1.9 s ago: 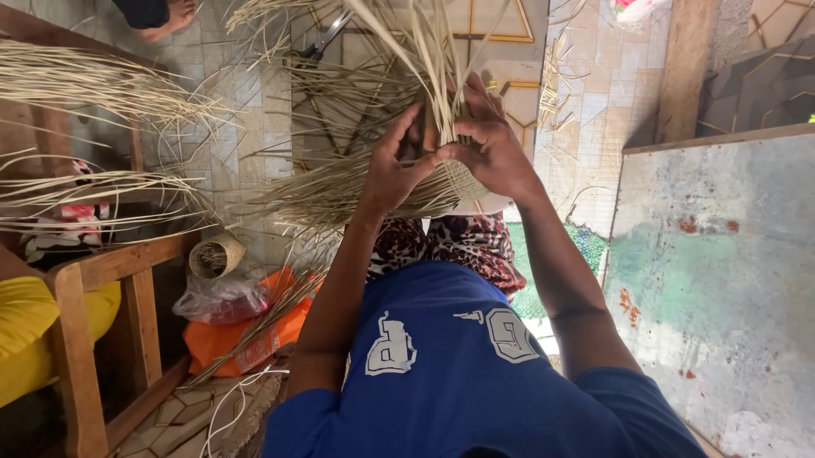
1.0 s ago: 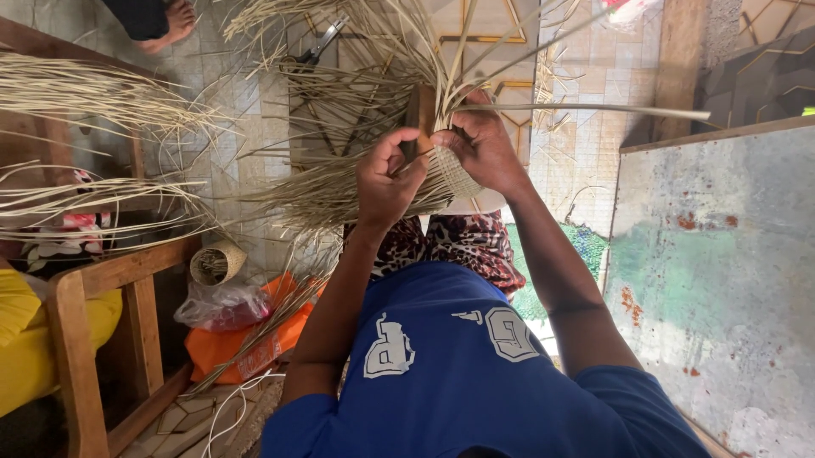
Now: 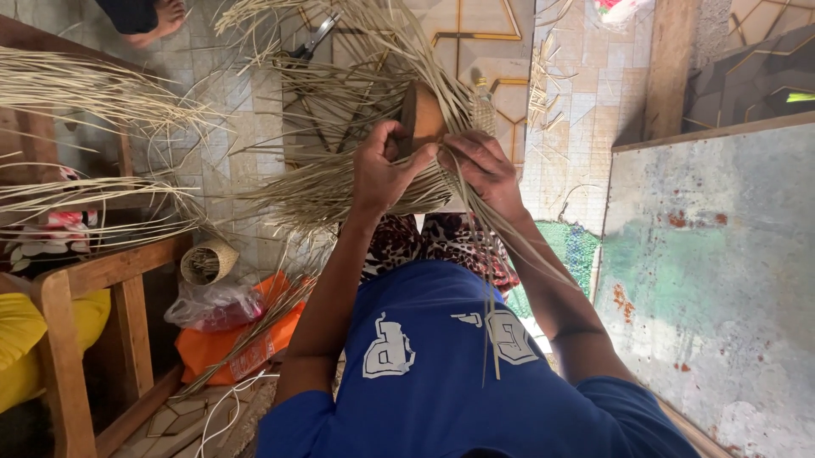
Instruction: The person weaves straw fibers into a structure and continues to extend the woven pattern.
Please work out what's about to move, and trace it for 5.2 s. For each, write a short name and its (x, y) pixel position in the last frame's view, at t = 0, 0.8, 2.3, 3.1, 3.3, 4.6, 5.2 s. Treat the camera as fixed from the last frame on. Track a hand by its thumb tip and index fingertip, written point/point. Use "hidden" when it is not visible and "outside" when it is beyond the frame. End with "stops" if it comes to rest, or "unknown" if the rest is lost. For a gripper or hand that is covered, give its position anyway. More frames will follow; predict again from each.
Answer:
left hand: (437, 151)/(410, 138) (430, 154)/(412, 135) (435, 145)/(429, 136) (438, 132)/(426, 135) (439, 138)/(417, 105) (436, 137)/(427, 99) (444, 122)/(430, 110)
right hand: (439, 168)/(436, 157) (436, 155)/(440, 144) (452, 139)/(442, 126) (454, 160)/(449, 161) (459, 159)/(450, 163) (443, 127)/(442, 119) (446, 145)/(447, 142)

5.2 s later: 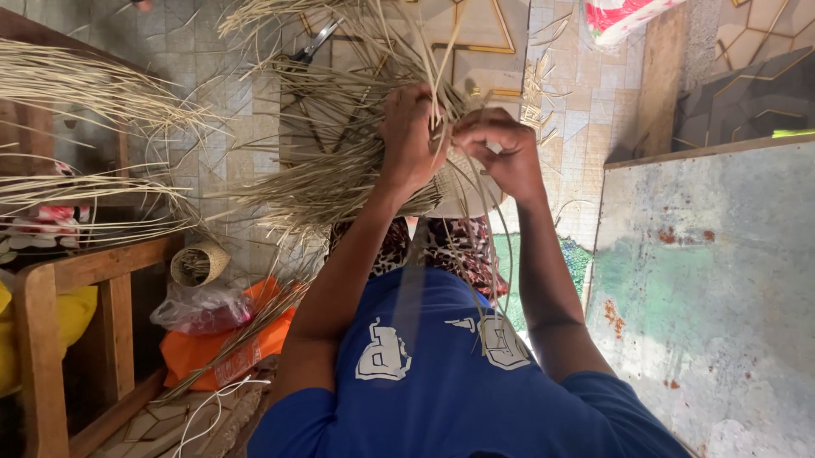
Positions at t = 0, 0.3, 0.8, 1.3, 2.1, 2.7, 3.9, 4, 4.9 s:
left hand: (452, 124)/(438, 113) (473, 130)/(429, 81) (456, 129)/(449, 109) (469, 129)/(430, 92) (461, 130)/(444, 107) (461, 120)/(453, 112) (449, 147)/(413, 137) (453, 149)/(413, 134) (428, 163)/(427, 166)
right hand: (454, 144)/(455, 141) (465, 125)/(462, 120) (455, 135)/(462, 126) (456, 115)/(452, 106) (464, 122)/(463, 117) (460, 113)/(459, 112) (473, 137)/(477, 134) (478, 140)/(478, 133) (376, 230)/(381, 225)

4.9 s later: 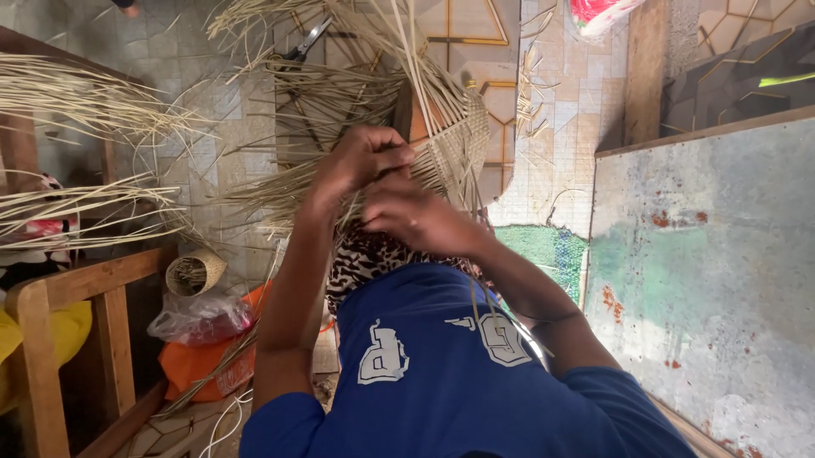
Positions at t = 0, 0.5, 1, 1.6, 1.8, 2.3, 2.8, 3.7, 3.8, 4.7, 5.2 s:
partly woven straw basket on a wooden mold: (441, 146) (438, 147) (450, 152) (450, 141) (451, 138) (446, 144) (452, 143) (448, 155) (448, 157) (459, 152) (459, 149)
left hand: (413, 158)/(412, 162) (409, 151)/(398, 160) (429, 162)/(410, 174) (428, 155)/(421, 156) (430, 151)/(421, 157) (425, 150)/(422, 153) (412, 160)/(422, 149) (429, 145)/(412, 148) (421, 142)/(406, 155) (434, 146)/(410, 169) (442, 148)/(418, 163)
right hand: (364, 227)/(369, 222) (509, 139)/(439, 201) (432, 56)/(428, 80) (438, 148)/(465, 72) (411, 75)/(423, 38) (429, 127)/(424, 88) (429, 91)/(428, 86) (417, 100)/(430, 96) (415, 102)/(425, 92) (474, 145)/(519, 80) (461, 157)/(525, 72)

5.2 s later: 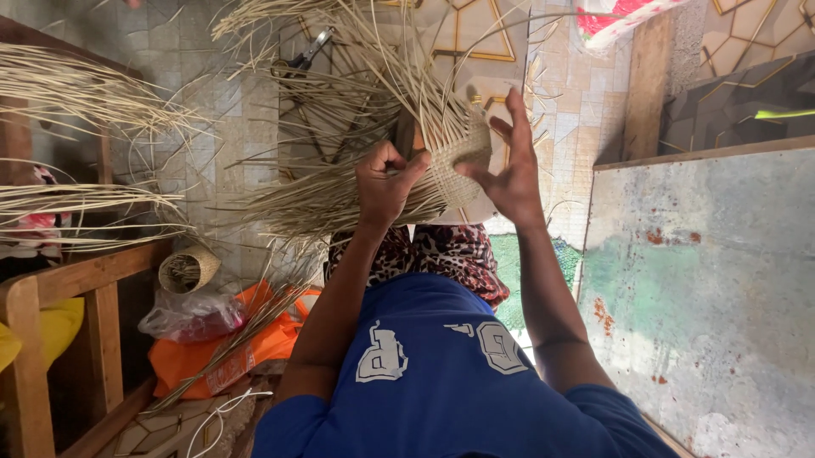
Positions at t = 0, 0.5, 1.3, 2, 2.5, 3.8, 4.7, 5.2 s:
left hand: (429, 156)/(405, 170) (428, 157)/(405, 171) (428, 158)/(408, 173) (427, 155)/(405, 172) (432, 156)/(406, 173) (441, 160)/(403, 164) (436, 153)/(409, 119) (454, 160)/(411, 111)
right hand: (448, 167)/(514, 86) (434, 153)/(420, 99) (436, 171)/(418, 124) (438, 173)/(434, 167) (438, 185)/(432, 171) (442, 167)/(440, 163) (449, 168)/(449, 165) (440, 140)/(437, 141)

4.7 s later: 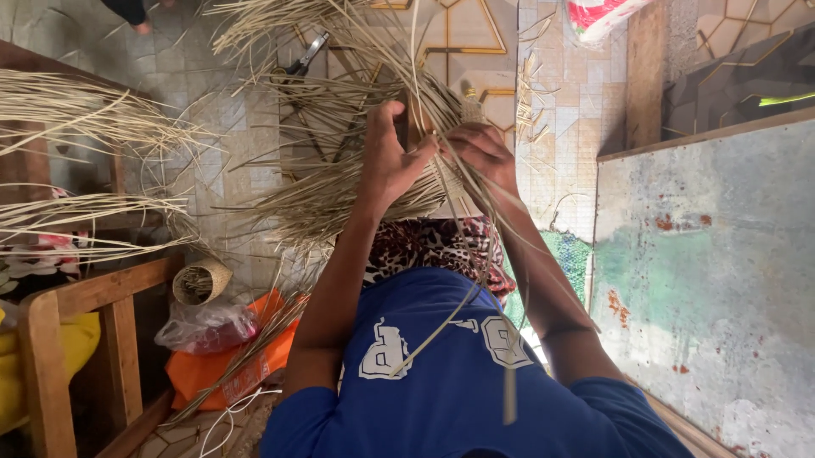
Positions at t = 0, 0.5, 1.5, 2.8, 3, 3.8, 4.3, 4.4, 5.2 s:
partly woven straw basket on a wooden mold: (441, 155) (436, 159) (438, 157) (434, 150) (432, 150) (429, 145) (428, 145) (429, 145) (438, 145)
left hand: (428, 138)/(400, 108) (447, 144)/(403, 101) (439, 136)/(413, 103) (429, 122)/(434, 115) (440, 137)/(384, 86) (436, 119)/(422, 111) (425, 111)/(426, 109) (423, 110)/(418, 118) (438, 114)/(435, 105)
right hand: (440, 150)/(441, 147) (430, 123)/(427, 124) (435, 121)/(439, 118) (441, 132)/(438, 126) (447, 152)/(445, 143) (448, 98)/(436, 99) (447, 128)/(437, 128) (451, 137)/(439, 129) (413, 84)/(420, 95)

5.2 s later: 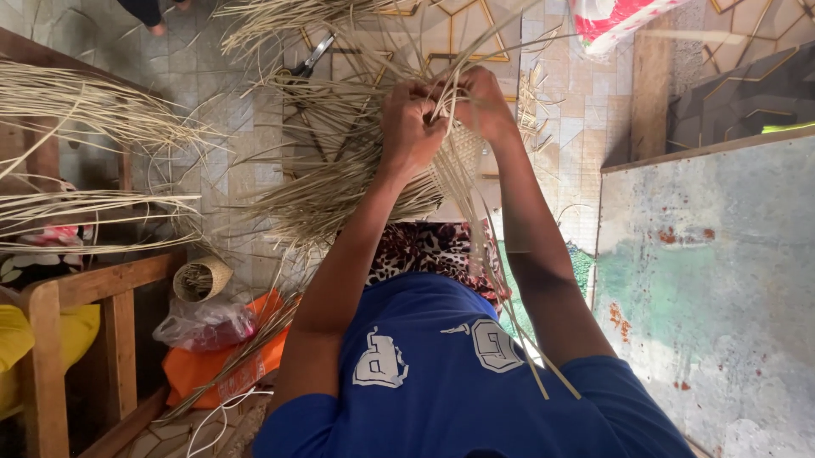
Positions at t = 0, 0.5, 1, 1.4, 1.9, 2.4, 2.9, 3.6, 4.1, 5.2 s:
left hand: (447, 121)/(445, 113) (453, 122)/(436, 121) (455, 139)/(451, 125) (466, 130)/(449, 124) (446, 103)/(435, 103) (448, 151)/(407, 123) (453, 131)/(412, 123) (416, 152)/(401, 168) (418, 152)/(412, 166) (425, 153)/(412, 151)
right hand: (424, 91)/(430, 102) (501, 110)/(471, 130) (471, 110)/(476, 94) (464, 131)/(464, 109) (470, 192)/(462, 204) (472, 137)/(468, 134) (468, 123)/(471, 122) (361, 212)/(354, 214) (524, 144)/(481, 200) (431, 162)/(433, 165)

